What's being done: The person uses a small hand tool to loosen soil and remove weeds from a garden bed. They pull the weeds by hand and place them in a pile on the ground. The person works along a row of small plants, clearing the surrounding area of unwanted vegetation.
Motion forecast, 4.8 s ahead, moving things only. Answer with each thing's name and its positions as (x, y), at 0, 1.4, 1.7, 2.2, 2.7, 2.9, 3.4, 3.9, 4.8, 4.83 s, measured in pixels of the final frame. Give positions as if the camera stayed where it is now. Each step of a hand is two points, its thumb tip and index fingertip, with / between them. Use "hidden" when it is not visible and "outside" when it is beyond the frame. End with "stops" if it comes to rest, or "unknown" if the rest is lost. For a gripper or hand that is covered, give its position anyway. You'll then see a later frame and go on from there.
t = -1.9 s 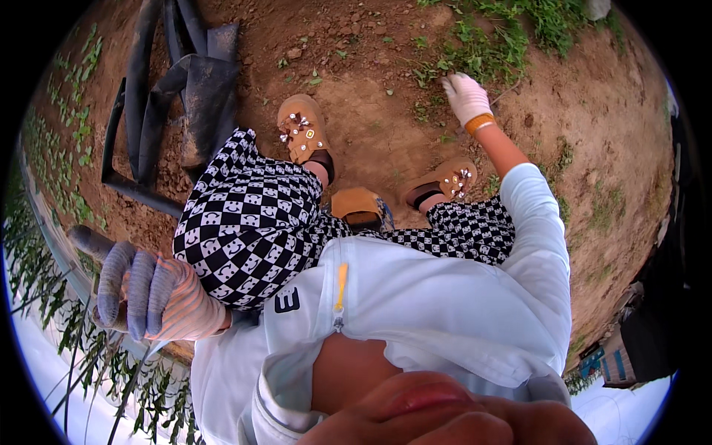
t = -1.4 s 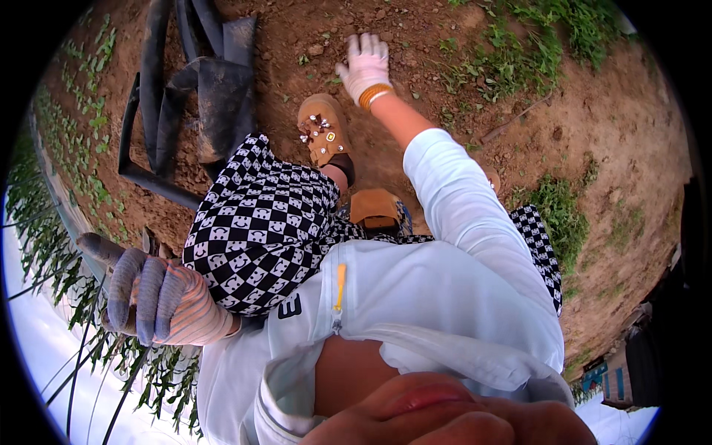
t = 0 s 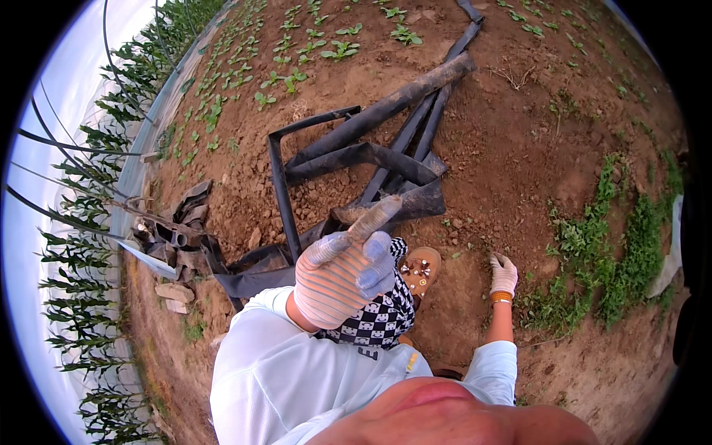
small hand hoe with thin metal shaft: (543, 343) (543, 343) (543, 343) (567, 373) (540, 237) (542, 212) (524, 202) (536, 207) (599, 284) (601, 282)
left hand: (332, 235)/(395, 203) (343, 260)/(400, 211) (380, 253)/(434, 222) (384, 264)/(440, 224) (364, 261)/(416, 207) (380, 258)/(416, 204) (401, 238)/(429, 191) (439, 211)/(457, 178) (455, 221)/(469, 185) (454, 220)/(469, 185)
right hand: (494, 256)/(498, 253) (546, 364)/(541, 370) (524, 337)/(521, 345) (556, 371)/(549, 372) (534, 253)/(535, 248) (533, 215)/(538, 209) (508, 217)/(517, 208) (516, 227)/(524, 219) (577, 332)/(581, 325) (579, 327)/(582, 320)

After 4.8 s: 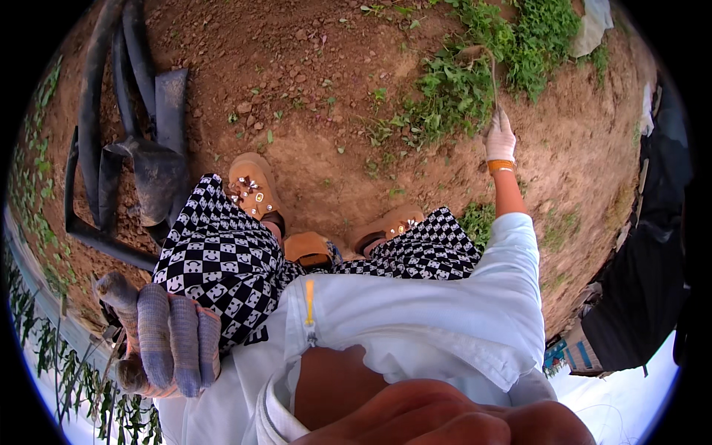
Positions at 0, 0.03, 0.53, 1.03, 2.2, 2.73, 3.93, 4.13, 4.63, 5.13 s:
small hand hoe with thin metal shaft: (494, 87) (497, 85) (428, 13) (419, 26) (476, 27) (500, 5) (431, 12) (422, 13) (316, 49) (410, 33)
left hand: (123, 374)/(103, 245) (123, 374)/(103, 244) (135, 389)/(108, 258) (140, 398)/(111, 280) (144, 402)/(106, 300) (143, 396)/(108, 296) (147, 404)/(115, 308) (146, 401)/(116, 308) (146, 397)/(115, 312) (148, 401)/(116, 318)
right hand: (494, 118)/(496, 107) (494, 112)/(494, 102) (420, 26)/(426, 13) (405, 42)/(414, 23) (453, 43)/(455, 30) (503, 7)/(491, 2) (414, 24)/(423, 10) (382, 27)/(390, 12) (304, 74)/(331, 59) (379, 40)/(399, 35)

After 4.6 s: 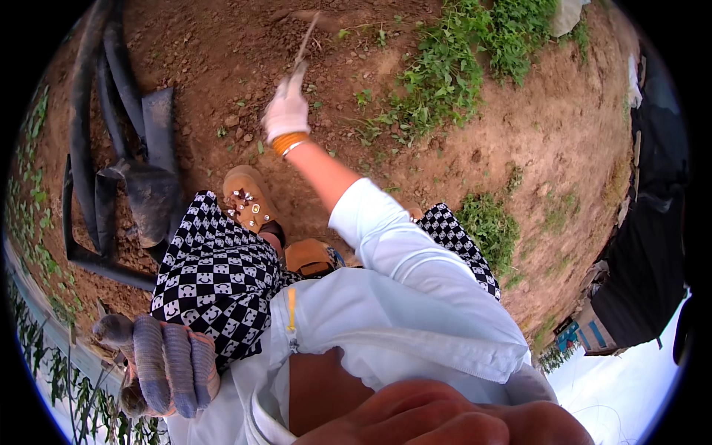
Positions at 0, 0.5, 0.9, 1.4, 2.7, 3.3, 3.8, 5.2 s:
small hand hoe with thin metal shaft: (304, 44) (390, 17) (382, 34) (365, 54) (312, 102) (309, 113) (307, 122) (353, 82)
left hand: (133, 399)/(99, 293) (136, 405)/(100, 301) (136, 408)/(97, 312) (138, 409)/(96, 325) (144, 416)/(103, 340) (137, 408)/(95, 327) (143, 409)/(101, 327) (132, 393)/(94, 314)
right hand: (293, 74)/(317, 58) (361, 37)/(379, 31) (348, 51)/(370, 41) (337, 81)/(359, 70) (327, 142)/(325, 119) (313, 40)/(313, 37) (331, 154)/(328, 137) (275, 134)/(258, 131)

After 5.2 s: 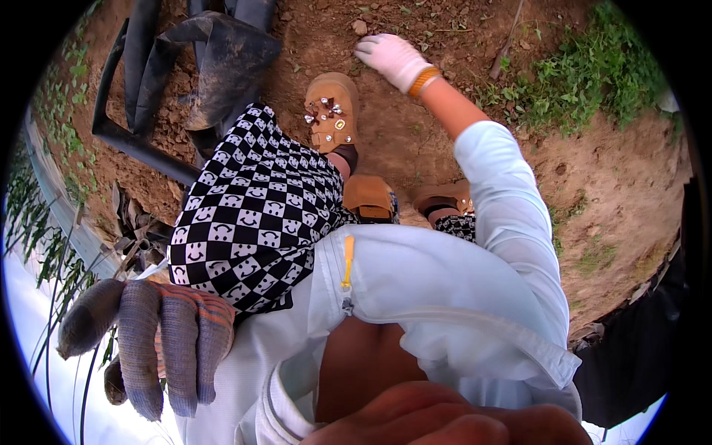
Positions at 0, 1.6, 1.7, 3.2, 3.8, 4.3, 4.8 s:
small green weed sprig: hidden hidden hidden hidden (472, 5) (428, 6) hidden
left hand: (136, 395)/(76, 335) (138, 409)/(75, 338) (135, 406)/(72, 327) (121, 399)/(70, 375) (118, 394)/(72, 367) (125, 407)/(77, 393) (124, 412)/(73, 387)
right hand: (371, 56)/(352, 47) (482, 128)/(482, 119) (495, 152)/(496, 146) outside (471, 3)/outside (439, 8)/outside (429, 28)/(427, 14)

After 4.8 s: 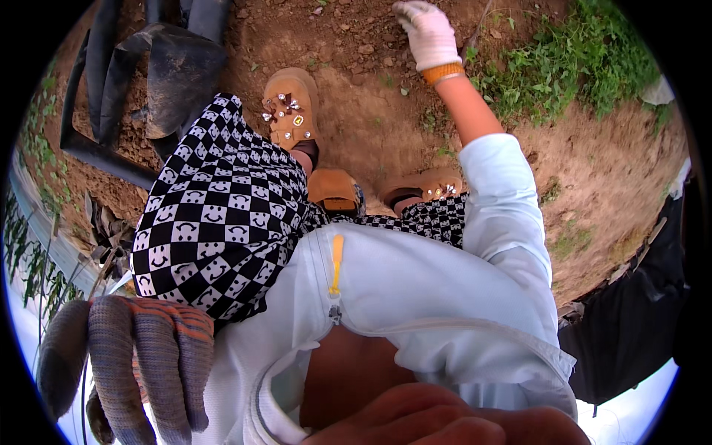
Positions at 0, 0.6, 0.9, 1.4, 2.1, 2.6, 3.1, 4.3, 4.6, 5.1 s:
small hand hoe with thin metal shaft: (481, 24) (481, 24) (481, 24) (481, 24) (481, 24) hidden hidden (452, 70) (455, 71) (444, 90)
right hand: (396, 21)/(395, 7) (396, 33)/(391, 16) (393, 55)/(386, 40) (386, 26)/(390, 10) (494, 229)/(493, 216) (447, 14)/(464, 24) (495, 7)/(482, 18) (432, 86)/(432, 84) (435, 93)/(432, 95) (431, 109)/(429, 112)

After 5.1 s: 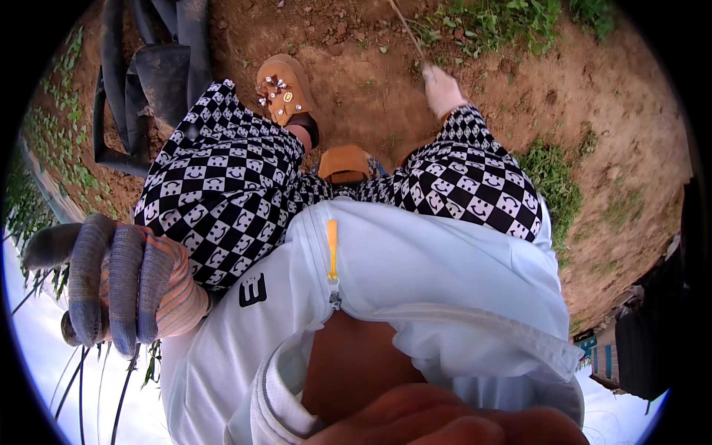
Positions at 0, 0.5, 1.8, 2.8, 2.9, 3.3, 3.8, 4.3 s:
small hand hoe with thin metal shaft: (409, 33) (418, 21) (427, 35) (403, 40) (403, 38) (411, 55) (436, 49) (441, 70)
left hand: (75, 332)/(60, 271) (81, 328)/(47, 229) (74, 331)/(34, 216) (91, 349)/(40, 236) (90, 347)/(37, 239) (82, 335)/(48, 244) (72, 296)/(98, 325) (70, 314)/(62, 262)
right hand: (424, 63)/(427, 68) (430, 56)/(434, 61) (442, 65)/(445, 79) (425, 75)/(429, 79) (428, 72)/(431, 75) (433, 91)/(436, 93) (442, 84)/(440, 80) (448, 103)/(449, 102)

